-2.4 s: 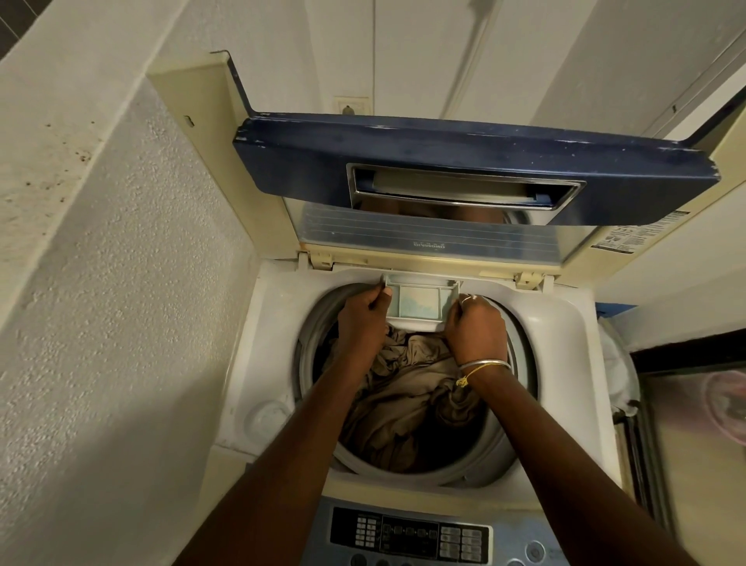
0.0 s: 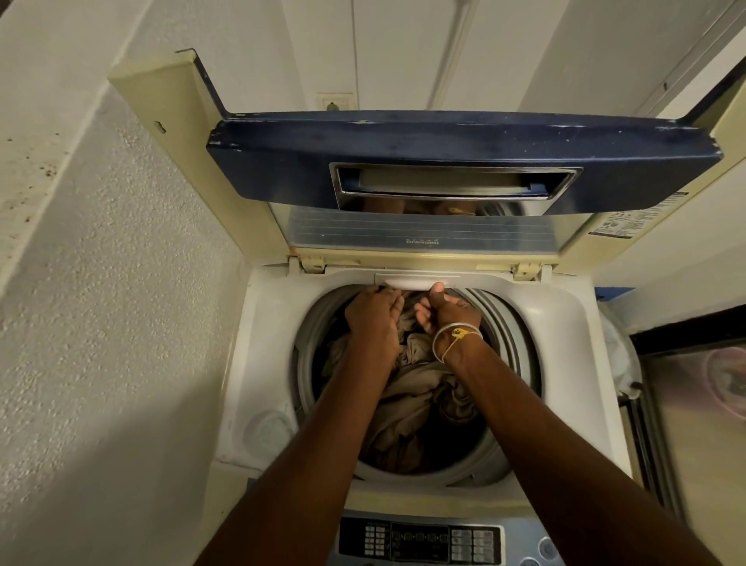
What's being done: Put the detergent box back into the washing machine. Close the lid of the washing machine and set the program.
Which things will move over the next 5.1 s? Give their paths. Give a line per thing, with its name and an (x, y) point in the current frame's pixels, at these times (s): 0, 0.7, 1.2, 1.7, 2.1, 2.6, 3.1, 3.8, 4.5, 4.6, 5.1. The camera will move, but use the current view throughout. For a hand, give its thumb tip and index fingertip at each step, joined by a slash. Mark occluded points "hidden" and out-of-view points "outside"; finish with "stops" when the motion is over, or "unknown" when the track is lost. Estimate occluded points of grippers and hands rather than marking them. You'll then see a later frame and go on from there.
blue and cream washing machine lid: (441, 204) (441, 204) (441, 204) (440, 200) (436, 217) (440, 307) (427, 358) (422, 361) stops
left hand: (394, 297)/(390, 288) (385, 369)/(377, 333) (388, 351)/(374, 294) (387, 257)/(402, 200) (399, 287)/(412, 253) (397, 439)/(402, 417) (377, 513)/(386, 508) outside/(405, 547) outside outside outside
right hand: (433, 285)/(430, 295) (401, 368)/(412, 339) (405, 350)/(428, 295) (444, 251)/(462, 194) (479, 293)/(481, 261) (479, 453)/(477, 414) (445, 527)/(441, 501) outside/(470, 541) outside outside outside

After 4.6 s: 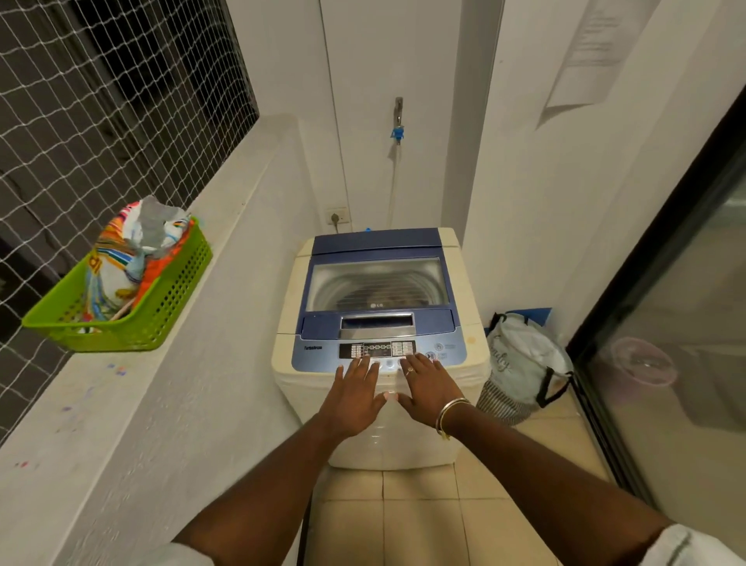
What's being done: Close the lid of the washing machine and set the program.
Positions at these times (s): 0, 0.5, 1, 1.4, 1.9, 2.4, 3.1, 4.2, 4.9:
left hand: (386, 390)/(376, 360) (382, 394)/(371, 363) (378, 393)/(366, 362) (374, 391)/(363, 362) (370, 388)/(360, 360) (365, 395)/(356, 364) (365, 396)/(354, 363) (360, 392)/(349, 360) (350, 390)/(340, 362)
right hand: (395, 392)/(403, 357) (393, 394)/(407, 358) (414, 392)/(431, 352) (420, 394)/(431, 354) (407, 374)/(419, 353) (377, 394)/(392, 356) (372, 397)/(392, 357) (369, 396)/(386, 359) (356, 404)/(365, 368)

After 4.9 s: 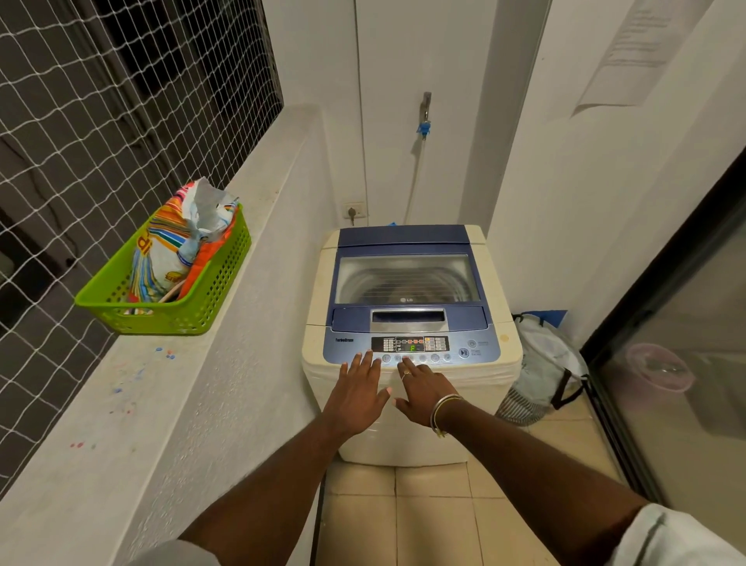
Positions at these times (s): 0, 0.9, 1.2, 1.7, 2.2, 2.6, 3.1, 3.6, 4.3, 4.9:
left hand: (389, 384)/(377, 355) (380, 383)/(370, 351) (380, 387)/(372, 355) (392, 390)/(383, 357) (407, 392)/(396, 359) (405, 396)/(392, 361) (409, 396)/(394, 360) (413, 395)/(399, 359) (428, 393)/(416, 359) (422, 384)/(410, 352)
right hand: (394, 398)/(401, 363) (394, 397)/(398, 354) (395, 384)/(397, 357) (409, 386)/(423, 352) (417, 390)/(431, 355) (413, 392)/(426, 357) (415, 393)/(429, 358) (413, 393)/(430, 361) (442, 389)/(458, 359) (442, 385)/(458, 357)

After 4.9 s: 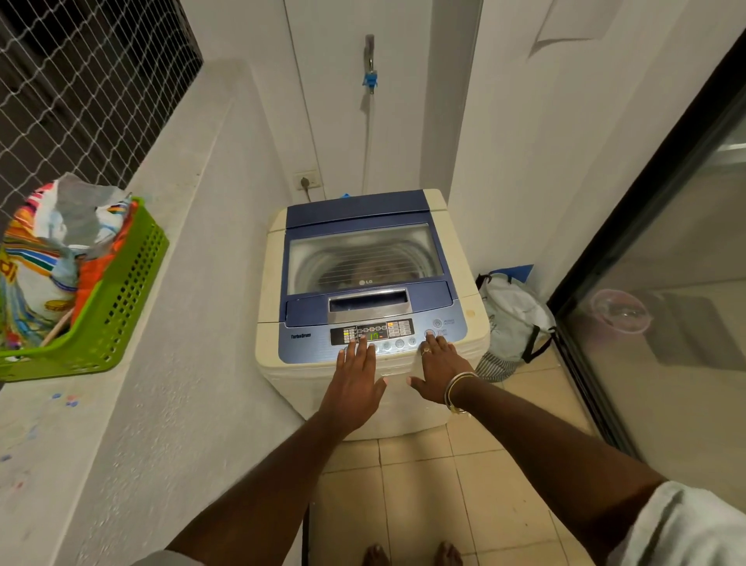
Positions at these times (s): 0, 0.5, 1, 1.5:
left hand: (386, 377)/(370, 344) (376, 380)/(363, 347) (369, 392)/(354, 358) (371, 388)/(357, 352)
right hand: (408, 375)/(423, 340) (411, 363)/(417, 343) (384, 393)/(396, 347) (382, 389)/(396, 342)

